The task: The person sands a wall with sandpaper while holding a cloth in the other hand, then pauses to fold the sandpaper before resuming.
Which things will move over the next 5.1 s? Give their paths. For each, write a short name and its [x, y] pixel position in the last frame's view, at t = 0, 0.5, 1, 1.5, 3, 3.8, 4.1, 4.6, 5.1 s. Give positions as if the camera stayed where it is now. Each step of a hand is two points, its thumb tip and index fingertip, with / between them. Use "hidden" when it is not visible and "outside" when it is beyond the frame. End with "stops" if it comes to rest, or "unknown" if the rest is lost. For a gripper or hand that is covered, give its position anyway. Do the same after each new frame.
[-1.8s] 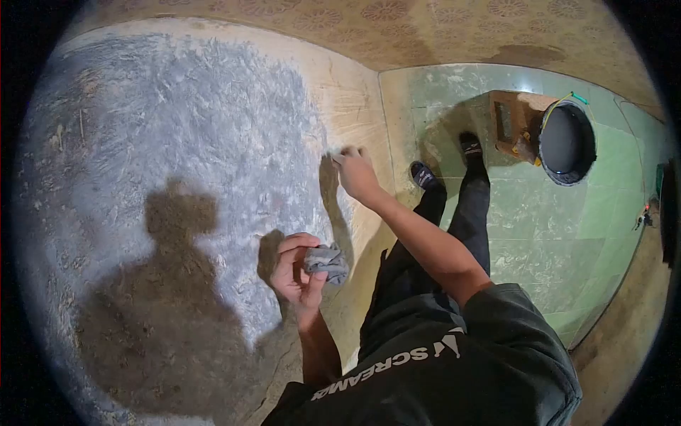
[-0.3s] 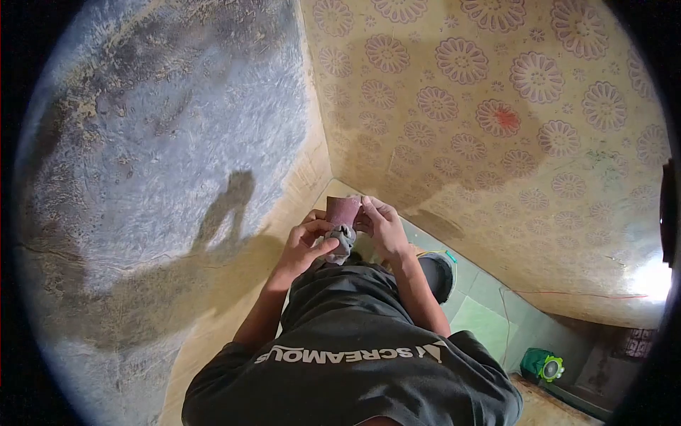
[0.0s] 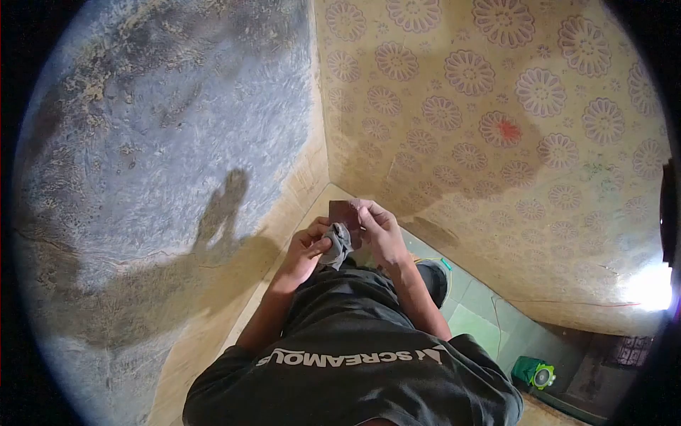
gray cloth: [336, 245] [328, 236] [344, 251] [341, 225] [282, 155] stops
piece of sandpaper: [344, 216] [346, 213] [339, 233] [357, 216] [313, 128] [306, 110] [306, 114] [312, 112] [313, 114]
left hand: [329, 243]/[336, 236] [318, 229]/[333, 223] [339, 249]/[344, 243] [329, 221]/[342, 215] [282, 157]/[281, 147] stops
right hand: [362, 207]/[350, 209] [346, 231]/[341, 211] [355, 245]/[357, 239] [366, 224]/[353, 220] [311, 136]/[313, 130] [302, 128]/[310, 108] [303, 127]/[310, 113] [310, 122]/[315, 111] [310, 127]/[318, 114]

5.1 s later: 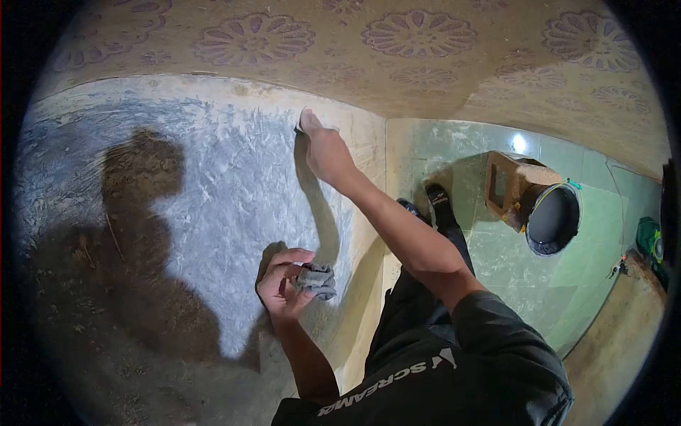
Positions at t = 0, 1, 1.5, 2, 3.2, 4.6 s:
gray cloth: [316, 281] [320, 274] [319, 276] [316, 304] [300, 309] [300, 306]
piece of sandpaper: [302, 122] [309, 116] [300, 135] [302, 132] [308, 139] [306, 133]
left hand: [318, 294]/[306, 268] [324, 284]/[308, 266] [323, 284]/[311, 267] [316, 311]/[300, 290] [286, 319]/[275, 297] [297, 313]/[279, 292]
right hand: [316, 145]/[308, 114] [318, 140]/[316, 108] [313, 154]/[306, 120] [313, 151]/[307, 127] [318, 160]/[312, 134] [312, 148]/[312, 122]

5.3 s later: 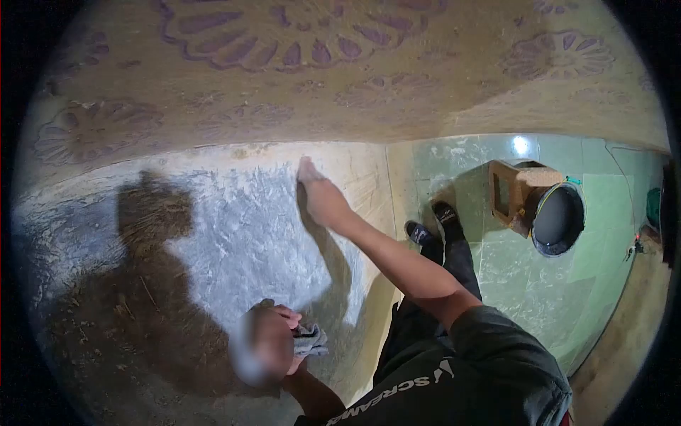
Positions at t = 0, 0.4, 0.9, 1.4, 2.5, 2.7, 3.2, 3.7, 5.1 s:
gray cloth: [310, 340] [308, 338] [322, 331] [328, 329] [308, 379] [298, 403] [297, 395] [294, 401] [274, 397]
piece of sandpaper: [303, 168] [317, 165] [280, 172] [320, 162] [272, 189] [322, 172] [266, 179] [264, 178] [273, 168]
left hand: [302, 348]/[293, 330] [308, 345]/[293, 327] [325, 340]/[308, 321] [328, 341]/[314, 322] [291, 388]/[280, 365] [266, 423]/[264, 396] [271, 402]/[262, 388] [258, 412]/[257, 395] [271, 404]/[257, 388]
right hand: [309, 180]/[302, 152] [323, 183]/[312, 161] [298, 188]/[282, 167] [324, 178]/[314, 163] [287, 203]/[270, 185] [326, 183]/[316, 166] [282, 195]/[266, 173] [280, 198]/[264, 173] [285, 188]/[264, 163]

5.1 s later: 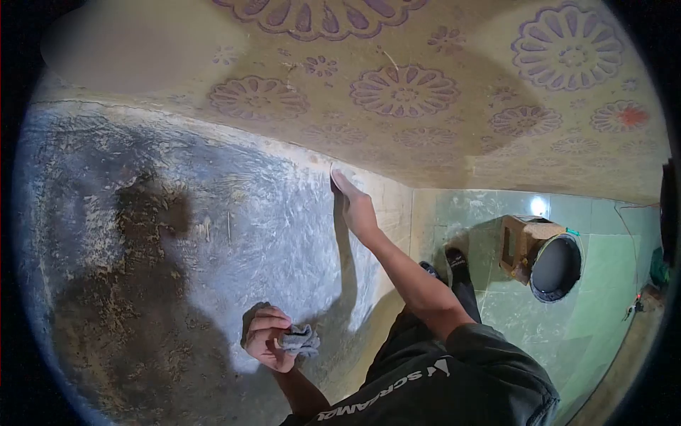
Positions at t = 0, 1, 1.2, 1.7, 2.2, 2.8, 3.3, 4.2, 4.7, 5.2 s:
gray cloth: [299, 340] [302, 338] [302, 337] [302, 334] [333, 308] [353, 282] [373, 281] [364, 286] [365, 282] [367, 278]
piece of sandpaper: [335, 176] [313, 177] [346, 184] [365, 177] [358, 211] [365, 195] [359, 211] [361, 195] [355, 212] [366, 198]
left hand: [296, 344]/[286, 331] [298, 345]/[288, 326] [296, 343]/[287, 323] [300, 330]/[289, 322] [330, 310]/[321, 300] [354, 286]/[344, 274] [376, 284]/[362, 275] [363, 287]/[353, 280] unknown
right hand: [340, 192]/[330, 171] [318, 198]/[310, 174] [348, 196]/[344, 177] [366, 186]/[362, 170] [362, 220]/[359, 202] [368, 211]/[362, 193] [362, 222]/[356, 207] [366, 214]/[363, 190] [360, 225]/[361, 206] [372, 213]/[370, 199]

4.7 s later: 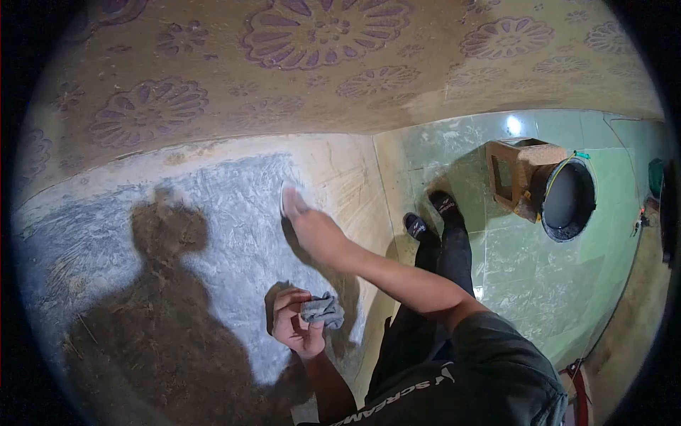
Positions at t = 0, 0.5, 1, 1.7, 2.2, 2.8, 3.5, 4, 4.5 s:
gray cloth: [321, 314] [322, 306] [333, 305] [339, 312] [340, 311] [336, 328] [300, 368] [266, 420] [264, 420]
piece of sandpaper: [286, 200] [299, 173] [298, 199] [301, 208] [293, 163] [288, 166] [281, 213] [254, 187] [286, 288]
right hand: [297, 217]/[293, 189] [314, 192]/[307, 172] [308, 213]/[298, 187] [322, 224]/[299, 198] [309, 182]/[293, 156] [280, 193]/[294, 160] [273, 262]/[280, 209] [251, 248]/[261, 190] [280, 338]/[283, 277]

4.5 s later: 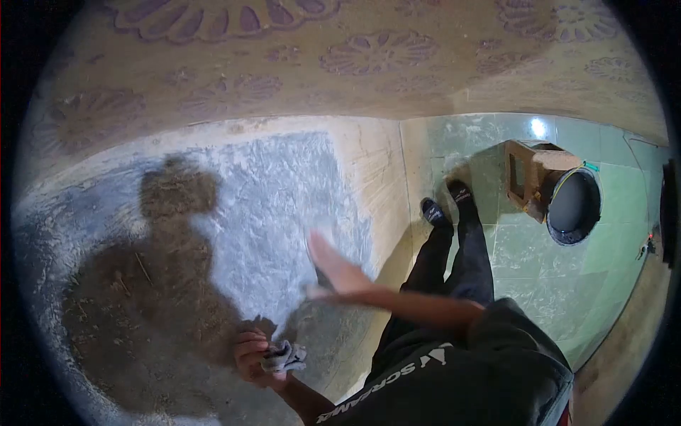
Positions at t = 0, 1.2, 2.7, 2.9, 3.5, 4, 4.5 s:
gray cloth: [284, 357] [282, 366] [217, 394] stops
piece of sandpaper: [315, 246] hidden [167, 193] [286, 159] [172, 206] [249, 158] [253, 159]
left hand: [259, 366]/[263, 354] [262, 359]/[267, 358] [222, 404]/[204, 382] [218, 408]/[201, 383] [215, 405]/[207, 387] [222, 416]/[207, 381] [214, 406]/[203, 382]
right hand: [305, 289]/[313, 237] [213, 231]/[225, 160] [186, 245]/[173, 183] [263, 183]/[273, 153] [192, 257]/[171, 208] [243, 186]/[247, 148] [234, 189]/[253, 161]

